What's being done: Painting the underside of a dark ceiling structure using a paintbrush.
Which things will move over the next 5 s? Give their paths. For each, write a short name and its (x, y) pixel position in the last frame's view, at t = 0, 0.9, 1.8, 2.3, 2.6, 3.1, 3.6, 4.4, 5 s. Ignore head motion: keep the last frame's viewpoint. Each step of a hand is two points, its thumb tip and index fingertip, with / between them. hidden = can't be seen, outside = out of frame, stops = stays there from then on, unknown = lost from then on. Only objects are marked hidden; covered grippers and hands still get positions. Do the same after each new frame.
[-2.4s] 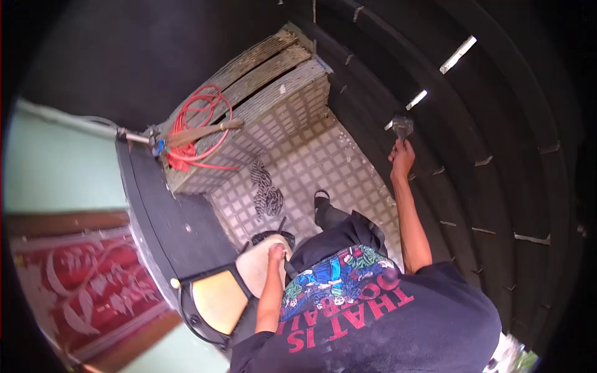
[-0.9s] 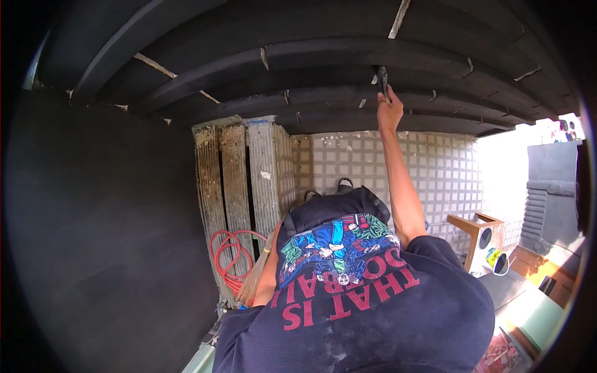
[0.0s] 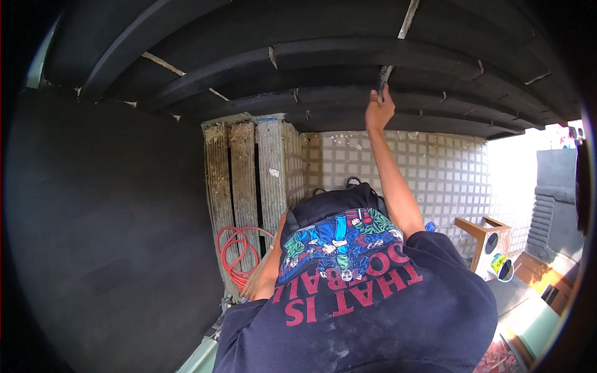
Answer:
paintbrush: (383, 79) (359, 94) (347, 82) (287, 84) (235, 96) (299, 83) (264, 86) (296, 90) (220, 98)
left hand: (267, 278)/(268, 276) (308, 191)/(298, 178) (285, 157)/(275, 140) (290, 151)/(277, 136) (288, 155)/(279, 140) (291, 156)/(282, 141) (297, 152)/(290, 137) (290, 157)/(281, 141) (291, 158)/(282, 142)
right hand: (374, 91)/(386, 84) (360, 112)/(363, 101) (348, 105)/(356, 89) (284, 106)/(293, 86) (235, 119)/(237, 100) (303, 104)/(310, 91) (258, 109)/(265, 88) (285, 110)/(303, 95) (227, 116)/(228, 99)

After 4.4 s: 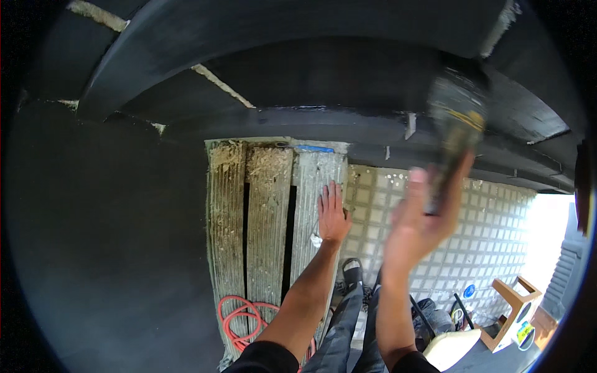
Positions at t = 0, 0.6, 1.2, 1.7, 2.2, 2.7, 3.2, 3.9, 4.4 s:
paintbrush: (454, 126) (232, 97) (329, 111) (465, 121) (383, 132) (451, 142) (268, 139) (286, 143) (437, 160)
right hand: (413, 169)/(466, 146) (248, 145)/(254, 103) (336, 148)/(355, 118) (436, 165)/(468, 149) (384, 175)/(398, 150) (431, 175)/(451, 163) (281, 176)/(292, 149) (298, 178)/(292, 159) (430, 193)/(437, 178)

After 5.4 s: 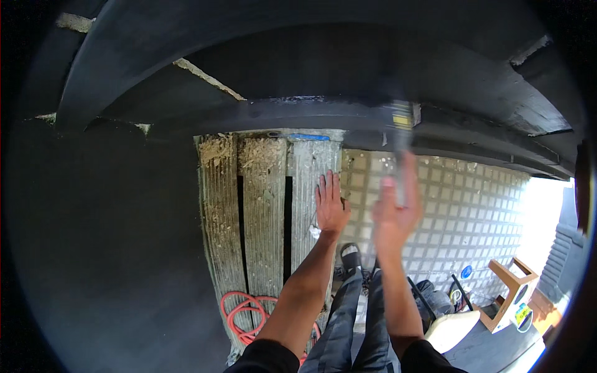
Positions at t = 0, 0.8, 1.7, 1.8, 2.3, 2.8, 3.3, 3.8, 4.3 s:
paintbrush: (401, 135) (337, 144) (501, 145) (466, 138) (506, 152) (512, 138) (552, 145) (546, 149) (526, 154)
right hand: (395, 180)/(414, 155) (355, 194)/(365, 154) (484, 169)/(489, 157) (450, 172)/(459, 154) (495, 179)/(499, 165) (497, 173)/(506, 156) (548, 179)/(547, 159) (530, 178)/(536, 165) (515, 179)/(520, 169)

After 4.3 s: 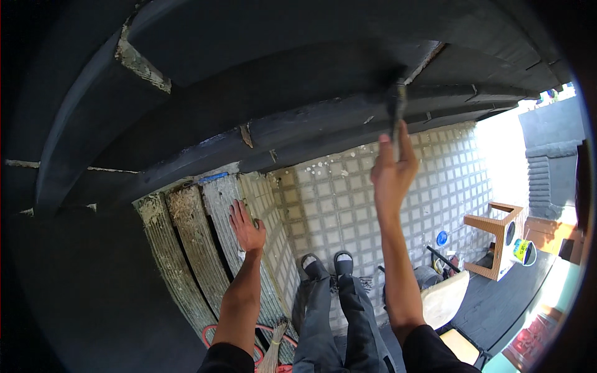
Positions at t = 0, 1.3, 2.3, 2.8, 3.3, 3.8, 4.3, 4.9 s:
paintbrush: (397, 105) (242, 146) (136, 191) (345, 101) (107, 199) (221, 147) (396, 102) (149, 193)
right hand: (389, 139)/(402, 124) (263, 194)/(276, 157) (157, 234)/(150, 189) (322, 172)/(354, 129) (132, 236)/(119, 193) (236, 196)/(236, 158) (381, 148)/(396, 122) (167, 227)/(159, 191)

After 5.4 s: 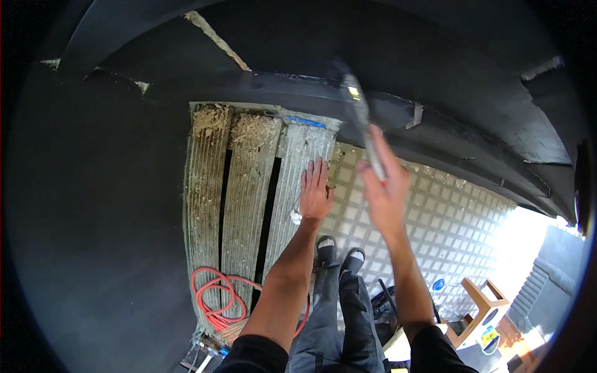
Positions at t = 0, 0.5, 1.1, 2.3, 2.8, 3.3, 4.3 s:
paintbrush: (360, 112) (516, 185) (348, 130) (498, 169) (462, 141) (258, 96) (516, 180)
right hand: (361, 166)/(372, 129) (496, 214)/(506, 198) (360, 195)/(377, 149) (472, 215)/(490, 191) (420, 182)/(456, 155) (242, 160)/(271, 110) (495, 197)/(511, 183)

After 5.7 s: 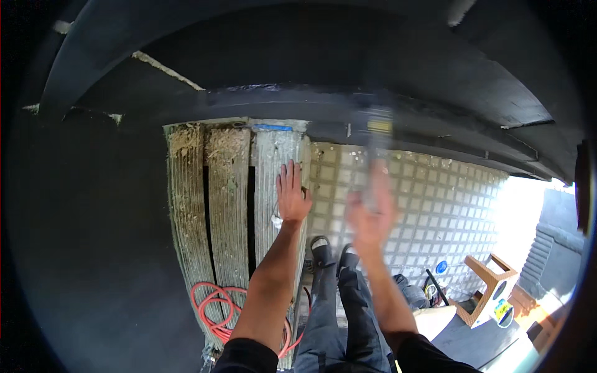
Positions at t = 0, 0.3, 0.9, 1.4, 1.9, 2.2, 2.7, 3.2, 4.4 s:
paintbrush: (375, 138) (513, 151) (205, 115) (444, 158) (505, 135) (363, 97) (197, 118) (512, 148) (502, 167)
right hand: (337, 201)/(356, 161) (493, 182)/(507, 164) (212, 179)/(222, 126) (405, 217)/(433, 183) (478, 173)/(500, 150) (316, 172)/(357, 113) (216, 187)/(219, 130) (487, 181)/(504, 163) (460, 224)/(482, 189)

